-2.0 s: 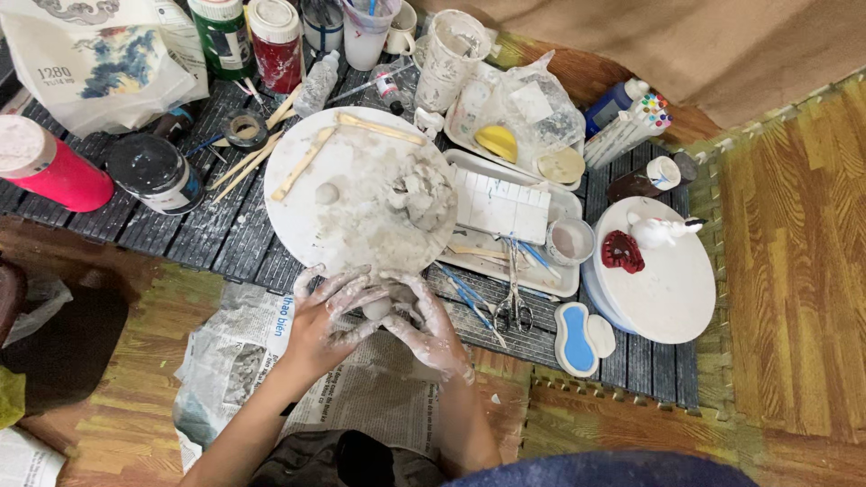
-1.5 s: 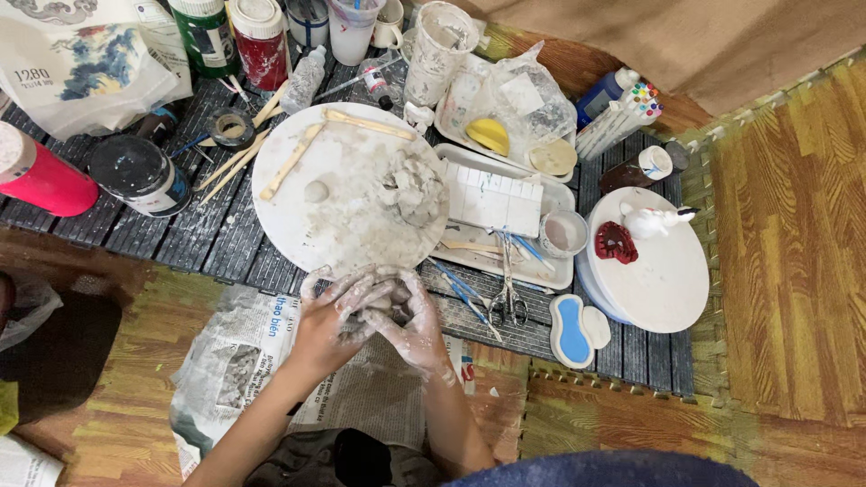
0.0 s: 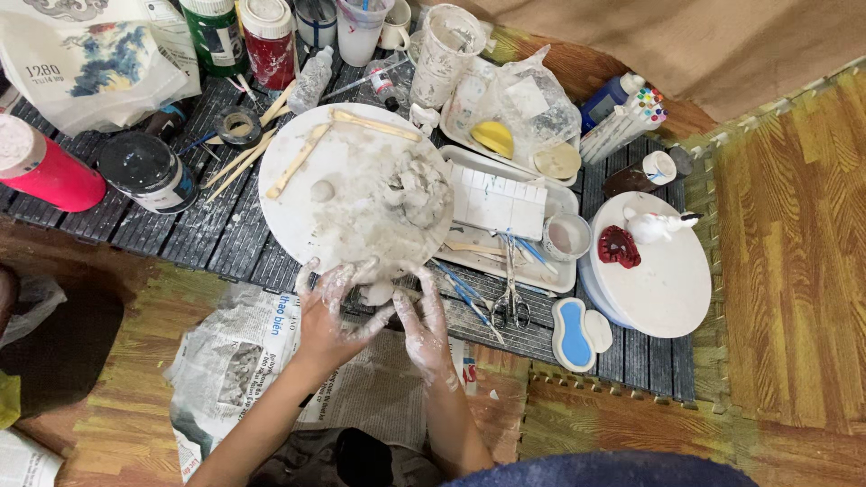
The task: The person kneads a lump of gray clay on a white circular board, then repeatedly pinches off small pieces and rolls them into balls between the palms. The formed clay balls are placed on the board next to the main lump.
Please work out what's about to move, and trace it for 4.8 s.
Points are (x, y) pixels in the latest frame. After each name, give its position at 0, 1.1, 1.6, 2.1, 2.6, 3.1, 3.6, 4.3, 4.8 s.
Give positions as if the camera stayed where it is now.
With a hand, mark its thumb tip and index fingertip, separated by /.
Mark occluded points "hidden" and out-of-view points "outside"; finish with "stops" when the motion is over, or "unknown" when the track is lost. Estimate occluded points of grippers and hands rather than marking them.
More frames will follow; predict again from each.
small gray clay ball: (379, 292) (365, 253) (362, 252) stops
left hand: (391, 311)/(363, 265) (362, 294)/(333, 241) (369, 300)/(338, 241) (374, 305)/(330, 240) (378, 301)/(351, 246) (372, 327)/(362, 282) (347, 303)/(316, 241) (357, 298)/(322, 233) (325, 235)/(304, 187)
right hand: (396, 298)/(403, 267) (364, 267)/(366, 240) (368, 283)/(376, 253) (362, 288)/(379, 250) (380, 278)/(393, 248) (383, 273)/(394, 247) (359, 275)/(377, 243) (364, 269)/(372, 235) (365, 274)/(373, 245)

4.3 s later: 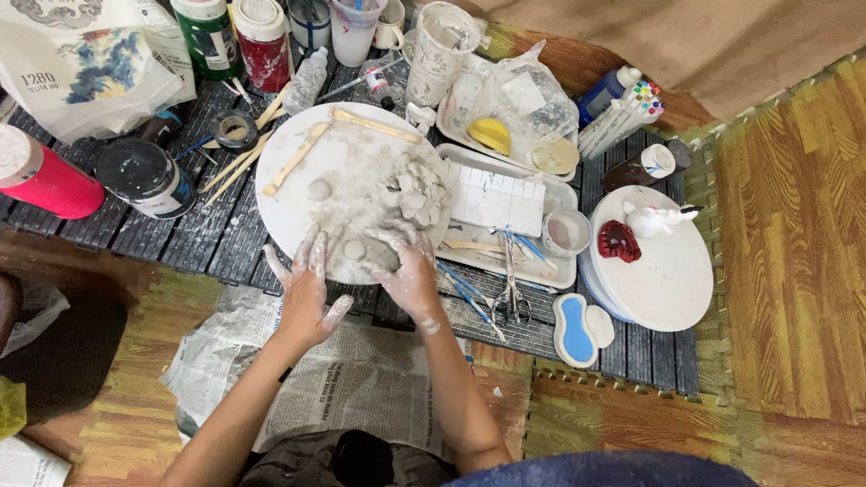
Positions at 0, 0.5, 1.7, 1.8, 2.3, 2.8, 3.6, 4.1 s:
small gray clay ball: (355, 250) (355, 250) (355, 250) (355, 250) (355, 250) (355, 250) (375, 253) (376, 251)
small gray clay ball: (319, 189) (319, 189) (319, 189) (319, 189) (319, 189) (319, 189) (354, 234) hidden
left hand: (356, 296)/(319, 231) (323, 233)/(301, 185) (314, 242)/(304, 205) (321, 250)/(307, 214) (338, 286)/(339, 253) (347, 271)/(328, 222) (370, 304)/(365, 259) (369, 299)/(361, 242)
right hand: (363, 266)/(370, 232) (364, 271)/(371, 242) (345, 265)/(361, 230) (351, 262)/(364, 230) (375, 265)/(383, 237) (377, 273)/(387, 235) (372, 286)/(388, 248) (374, 281)/(403, 244)

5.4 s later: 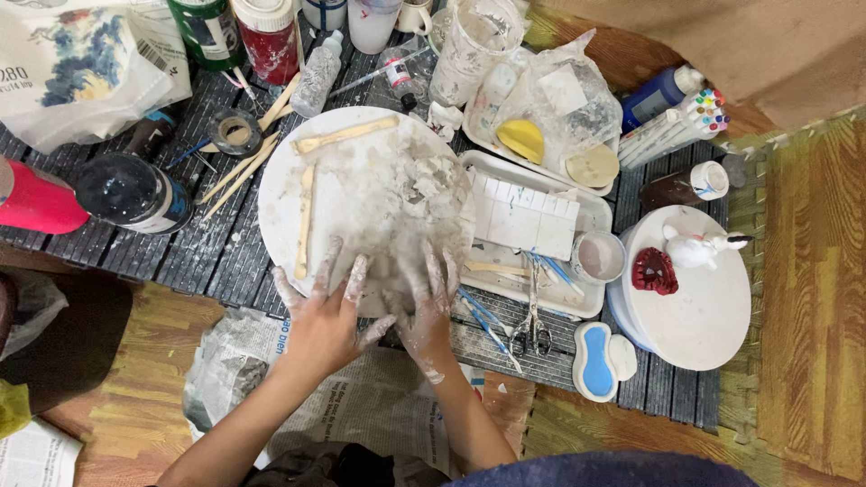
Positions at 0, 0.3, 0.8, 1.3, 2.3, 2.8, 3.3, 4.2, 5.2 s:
small gray clay ball: (380, 268) (380, 265) (387, 266) (383, 269) hidden hidden (337, 349) stops
small gray clay ball: hidden (354, 263) (325, 277) stops
large gray clay lump: (433, 184) (433, 184) (433, 184) (433, 184) (433, 184) (433, 184) (433, 184) (433, 184) (424, 204)
left hand: (390, 324)/(359, 262) (362, 301)/(334, 243) (364, 308)/(339, 250) (361, 297)/(335, 246) (361, 303)/(330, 237) (355, 225)/(338, 174) (347, 192)/(311, 135) (341, 279)/(328, 227) (377, 219)/(393, 191)
right hand: (386, 292)/(400, 259) (369, 291)/(383, 250) (379, 288)/(395, 246) (375, 304)/(390, 256) (372, 210)/(361, 182) (459, 217)/(471, 198) (415, 230)/(416, 217) (377, 274)/(389, 234) (426, 206)/(438, 174)

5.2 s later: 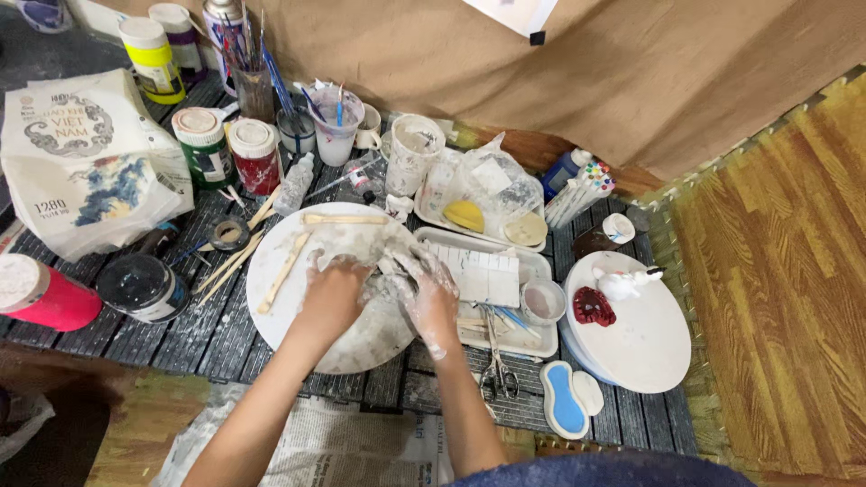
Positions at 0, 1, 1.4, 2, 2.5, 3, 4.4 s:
white circular turntable board: (336, 287) (333, 273) (340, 263) stops
small gray clay piece: hidden hidden (441, 290) (399, 326) (396, 331) (392, 337) (346, 330)
left hand: (355, 294)/(367, 271) (371, 336)/(376, 300) (366, 338)/(373, 300) (380, 356)/(377, 323) (376, 355)/(377, 330) (387, 355)/(387, 335) (372, 346)/(363, 311)
right hand: (392, 276)/(399, 251) (397, 285)/(403, 266) (430, 286)/(435, 276) (403, 326)/(404, 317) (409, 336)/(398, 325) (400, 342)/(401, 329) (405, 307)/(413, 293)

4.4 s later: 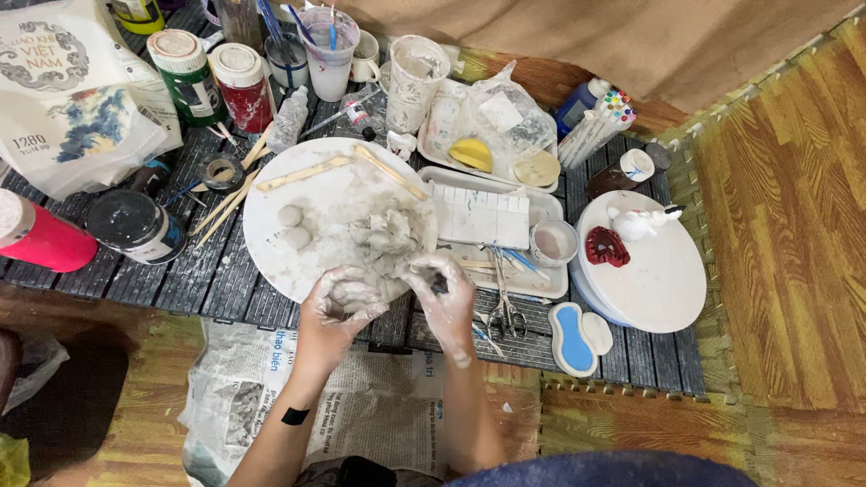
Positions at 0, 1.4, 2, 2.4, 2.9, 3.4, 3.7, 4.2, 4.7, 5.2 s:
small gray clay piece: (346, 296) (325, 290) (320, 302) (372, 295) (368, 319) (353, 316) hidden hidden hidden hidden
left hand: (374, 312)/(363, 277) (351, 297)/(340, 272) (344, 300)/(339, 291) (361, 291)/(365, 265) (310, 262)/(374, 242) (328, 260)/(379, 244) (318, 296)/(360, 248) (301, 272)/(360, 251) (285, 273)/(348, 237) (251, 313)/(293, 248)
right hand: (407, 272)/(415, 258) (402, 234)/(411, 213) (398, 276)/(413, 252) (388, 312)/(396, 286) (365, 320)/(370, 308) (374, 303)/(393, 268) (327, 304)/(340, 257) (305, 277)/(360, 239) (305, 346)/(298, 283) (272, 406)/(264, 309)

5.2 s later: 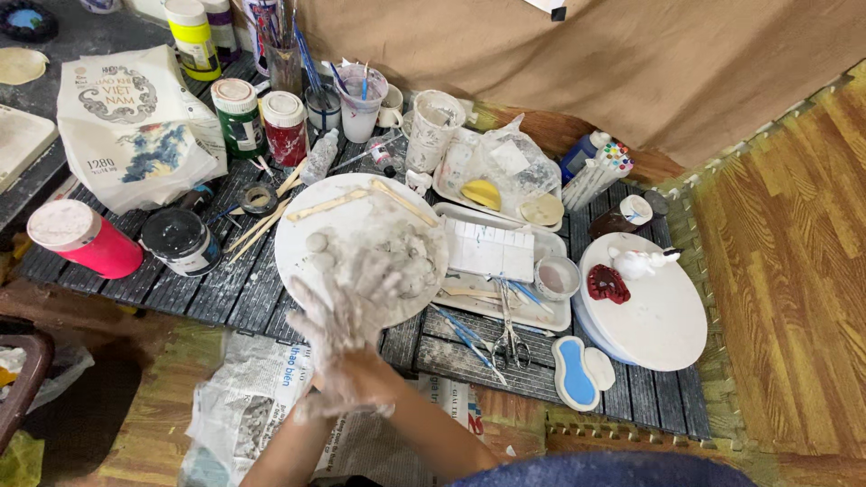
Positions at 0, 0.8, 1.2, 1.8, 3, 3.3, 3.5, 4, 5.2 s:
small gray clay piece: hidden (358, 335) (413, 317) (403, 319) (397, 327) (365, 324) (362, 317) (307, 307) (316, 301)
left hand: (280, 322)/(324, 264) (297, 285)/(355, 254) (362, 298)/(376, 289) (395, 329)/(392, 309) (392, 337)/(392, 316) (378, 330)/(372, 308) (371, 328)/(370, 303) (315, 315)/(314, 301) (324, 328)/(329, 304)
right hand: (299, 401)/(302, 311) (357, 343)/(359, 332) (411, 315)/(408, 304) (410, 320)/(410, 312) (404, 330)/(400, 323) (412, 321)/(404, 316) (408, 325)/(402, 318) (398, 329)/(394, 320) (403, 323)/(400, 314)

